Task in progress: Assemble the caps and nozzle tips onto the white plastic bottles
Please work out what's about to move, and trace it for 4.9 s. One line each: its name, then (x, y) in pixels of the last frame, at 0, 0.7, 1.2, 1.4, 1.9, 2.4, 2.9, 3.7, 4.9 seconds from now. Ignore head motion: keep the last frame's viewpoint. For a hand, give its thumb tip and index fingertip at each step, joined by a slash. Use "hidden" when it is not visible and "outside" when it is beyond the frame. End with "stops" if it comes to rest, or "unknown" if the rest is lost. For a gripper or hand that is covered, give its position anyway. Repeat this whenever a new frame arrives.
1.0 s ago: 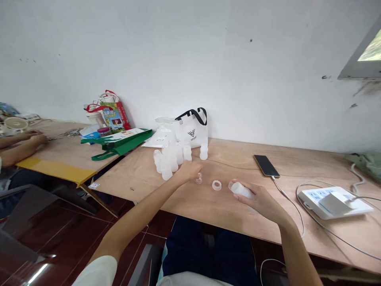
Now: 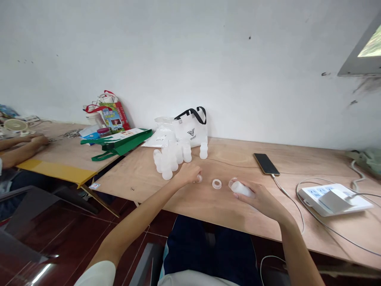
white plastic bottle: (242, 190) (251, 188) (263, 188) (261, 188) (232, 195) (233, 190) (244, 184) (227, 193) (212, 153)
clear dome cap: hidden (216, 176) (237, 180) (239, 177) (235, 179) stops
white screw ring: (235, 187) (244, 184) (255, 182) (253, 182) (225, 191) (217, 183) (221, 177) (219, 173) (219, 173)
left hand: (197, 179)/(198, 178) (220, 179)/(217, 177) (242, 186)/(243, 179) (245, 181)/(241, 165) (229, 183)/(226, 192) (223, 179)/(217, 187) (219, 181)/(223, 177) (210, 184)/(214, 181) (170, 169)/(162, 159)
right hand: (235, 193)/(231, 184) (242, 189)/(239, 182) (252, 185)/(252, 180) (250, 185)/(249, 180) (225, 198)/(225, 174) (229, 187)/(229, 175) (237, 183)/(243, 175) (226, 188)/(226, 182) (212, 151)/(216, 142)

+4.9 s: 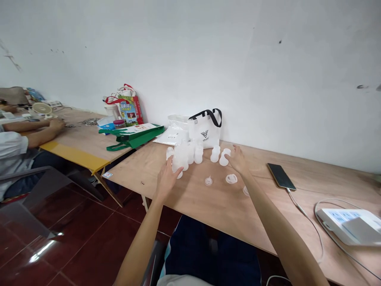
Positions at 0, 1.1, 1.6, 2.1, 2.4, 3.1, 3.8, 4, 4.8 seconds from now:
white plastic bottle: (177, 166) (232, 208) (231, 203) (231, 198) (236, 207) (240, 200) (237, 210) (233, 211) (237, 207)
clear dome cap: hidden (223, 191) (222, 193) (222, 186) (224, 189) (207, 176) (214, 197) (214, 199) (214, 193)
clear nozzle tip: hidden hidden hidden hidden hidden (229, 185) (226, 200) (223, 202) (224, 199)
white screw ring: hidden hidden hidden hidden hidden (233, 192) (229, 204) (226, 207) (228, 203)
left hand: (181, 167)/(173, 156) (232, 196)/(228, 191) (228, 198)/(229, 193) (226, 185)/(227, 187) (228, 192)/(230, 188) (212, 174)/(208, 173) (227, 199)/(223, 204) (223, 205)/(221, 207) (228, 200)/(225, 203)
right hand: (225, 155)/(230, 146) (221, 202)/(220, 199) (223, 203)/(225, 200) (225, 198)/(227, 194) (228, 205)/(224, 199) (231, 199)/(233, 194) (229, 210)/(229, 205) (227, 211)/(229, 206) (231, 211)/(228, 200)

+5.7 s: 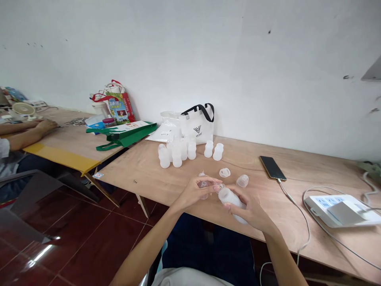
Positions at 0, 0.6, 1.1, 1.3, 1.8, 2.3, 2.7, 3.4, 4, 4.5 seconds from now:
white plastic bottle: (232, 203) (234, 199) (234, 199) (234, 199) (233, 199) (235, 198) (245, 194) (285, 195) (250, 198) (238, 200)
clear dome cap: (203, 185) (194, 167) hidden hidden hidden hidden hidden (248, 177) (243, 180) (243, 180)
clear nozzle tip: (219, 187) (203, 167) (202, 172) (203, 173) (204, 172) (205, 169) (207, 166) stops
white screw ring: (224, 194) (227, 191) (227, 191) (226, 191) (226, 191) (226, 191) (237, 187) (277, 180) (243, 191) (232, 192)
left hand: (221, 188)/(223, 185) (204, 165)/(203, 164) (205, 170)/(206, 170) (205, 173)/(206, 172) (206, 177)/(204, 172) unknown
right hand: (224, 204)/(219, 193) (226, 198)/(225, 192) (226, 197)/(225, 192) (226, 198)/(225, 192) (225, 198)/(224, 192) (226, 198)/(226, 191) (235, 193)/(235, 188) (271, 187)/(270, 181) (239, 203)/(246, 193) (231, 201)/(239, 196)

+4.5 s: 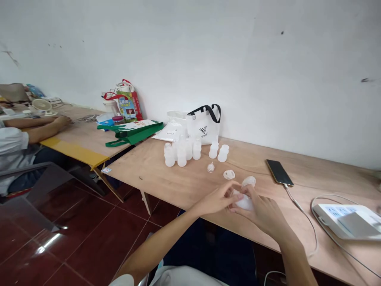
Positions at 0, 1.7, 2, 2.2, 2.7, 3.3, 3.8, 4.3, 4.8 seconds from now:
white plastic bottle: (243, 202) (237, 154) (226, 147) (225, 143) stops
white plastic bottle: (169, 156) (169, 156) (169, 156) (169, 156) (169, 156) (172, 155) (232, 199) (228, 197) (236, 204)
white screw ring: (236, 194) (228, 175) stops
clear dome cap: hidden hidden hidden hidden hidden (167, 147) (225, 182) (218, 185) (218, 178)
left hand: (246, 199)/(244, 189) (236, 190)/(239, 186) (230, 187)/(235, 184) (229, 186)/(234, 181) (185, 157)/(182, 148) (181, 154)/(172, 149) (231, 191)/(233, 178) (227, 188)/(226, 188) (220, 175)/(220, 177)
right hand: (235, 203)/(243, 198) (236, 151)/(238, 150) (228, 143)/(227, 144) (229, 139)/(224, 146) (236, 136)/(234, 137) (238, 186)/(234, 177) (223, 200)/(222, 189) (220, 198)/(221, 194) (225, 197)/(225, 198)

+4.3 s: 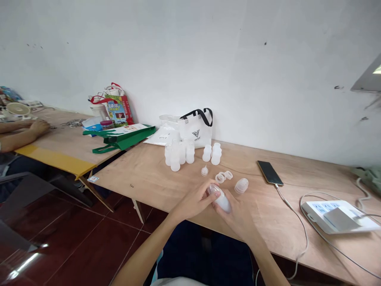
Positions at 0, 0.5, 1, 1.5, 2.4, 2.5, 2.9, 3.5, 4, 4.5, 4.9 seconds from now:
white plastic bottle: (222, 201) (231, 207) (249, 197) (279, 197) (233, 201) (232, 200) (234, 202) (244, 202) (247, 199) (244, 190) (244, 191)
clear dome cap: (213, 190) (211, 183) (206, 163) (246, 180) (240, 171) stops
clear nozzle tip: hidden (221, 188) (242, 178) (276, 175) (225, 192) (224, 192) (222, 188) (206, 162) (206, 169) (205, 169) (205, 164)
white screw ring: hidden (224, 194) (243, 185) (277, 182) (229, 197) (228, 196) (227, 193) (238, 197) (242, 192) (239, 183) (239, 185)
left hand: (221, 192)/(220, 192) (213, 179)/(214, 181) (210, 162)/(209, 160) (247, 180)/(250, 177) (228, 194)/(228, 195) (227, 193)/(226, 193) (224, 186)/(223, 190) (208, 160)/(209, 160) (207, 166)/(209, 167) (206, 176)/(208, 168) (207, 170)/(209, 161)
right hand: (215, 203)/(215, 198) (219, 201)/(220, 202) (240, 190)/(243, 192) (268, 186)/(270, 187) (229, 202)/(231, 201) (228, 202)/(230, 200) (225, 200)/(223, 195) (237, 202)/(237, 199) (238, 193)/(241, 198) (236, 184)/(237, 185) (236, 185)/(237, 187)

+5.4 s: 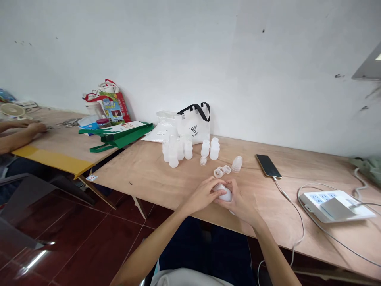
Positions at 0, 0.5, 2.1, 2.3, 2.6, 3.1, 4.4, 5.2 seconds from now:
white plastic bottle: (225, 195) (222, 195) hidden (245, 159) (234, 154) (223, 148) stops
white plastic bottle: (188, 149) (188, 149) (188, 149) (188, 149) (188, 149) (188, 149) hidden (216, 180)
white screw ring: (220, 188) (216, 188) hidden hidden hidden (215, 169) stops
left hand: (228, 192)/(229, 188) (224, 187)/(215, 193) (242, 171)/(237, 159) (241, 171)/(238, 163) (240, 178)/(238, 166) (220, 182)/(220, 170) (190, 147)/(192, 135) (212, 174)/(208, 161)

